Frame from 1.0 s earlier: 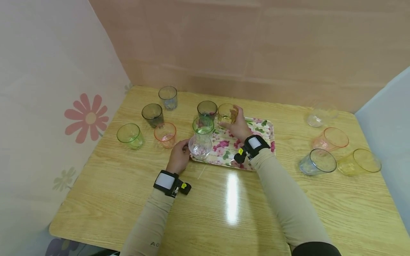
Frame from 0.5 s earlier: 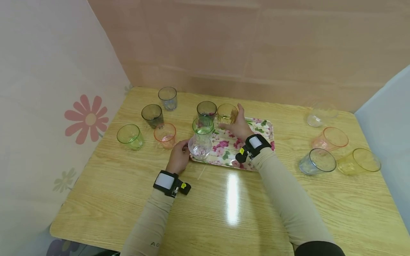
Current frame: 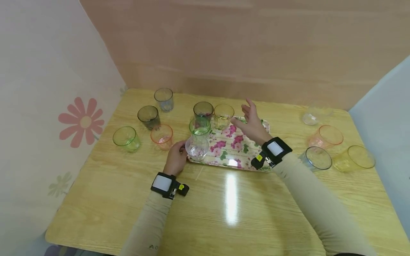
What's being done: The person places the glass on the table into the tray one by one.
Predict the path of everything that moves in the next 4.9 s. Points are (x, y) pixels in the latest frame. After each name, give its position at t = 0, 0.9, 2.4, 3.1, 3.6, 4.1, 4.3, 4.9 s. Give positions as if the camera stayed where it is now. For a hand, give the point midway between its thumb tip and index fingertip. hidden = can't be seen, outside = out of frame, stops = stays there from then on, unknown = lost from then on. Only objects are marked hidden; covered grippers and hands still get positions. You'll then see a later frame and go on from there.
blue transparent glass: (315, 159) (315, 159) (313, 160) (298, 150) (270, 134) (241, 129) (233, 130) (224, 133)
right hand: (245, 108) (325, 143) (321, 159) (304, 148) (275, 133) (245, 127) (236, 129) (227, 132)

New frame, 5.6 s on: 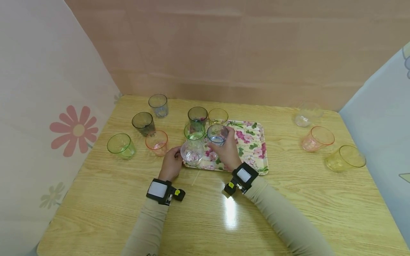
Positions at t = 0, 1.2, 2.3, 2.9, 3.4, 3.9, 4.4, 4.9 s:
right hand: (219, 135) (218, 134) (224, 131) (249, 131) (295, 130) (373, 131) (393, 147) (363, 155)

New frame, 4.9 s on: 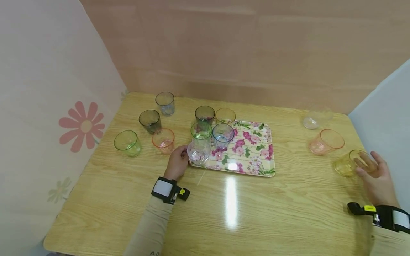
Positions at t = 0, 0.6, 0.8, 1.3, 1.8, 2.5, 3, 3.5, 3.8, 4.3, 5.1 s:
yellow transparent glass: (355, 164) (355, 164) (356, 165) (334, 161) (306, 155) (254, 156) (242, 154) (230, 154) (226, 155) (223, 155) (222, 154)
right hand: (373, 159) (366, 162) (368, 162) (342, 161) (310, 157) (257, 156) (243, 156) (232, 156) (226, 158) (223, 158) (228, 155)

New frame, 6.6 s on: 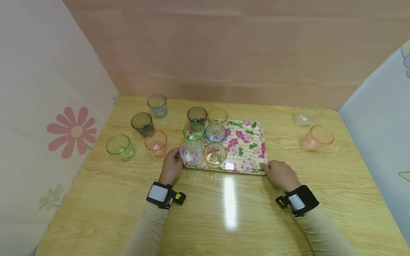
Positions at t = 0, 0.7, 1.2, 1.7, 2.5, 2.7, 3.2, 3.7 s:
left hand: (185, 152) (175, 160) (160, 141) (153, 133) (157, 138) (162, 139) (160, 141) unknown

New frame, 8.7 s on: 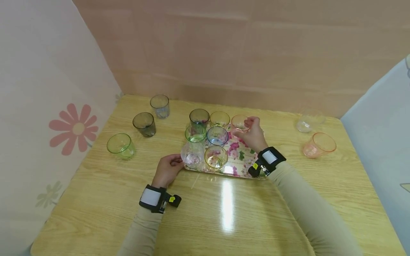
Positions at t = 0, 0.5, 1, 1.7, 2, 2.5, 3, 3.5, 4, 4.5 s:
right hand: (245, 124) (244, 123) (246, 121) (267, 127) (274, 147) (272, 178) stops

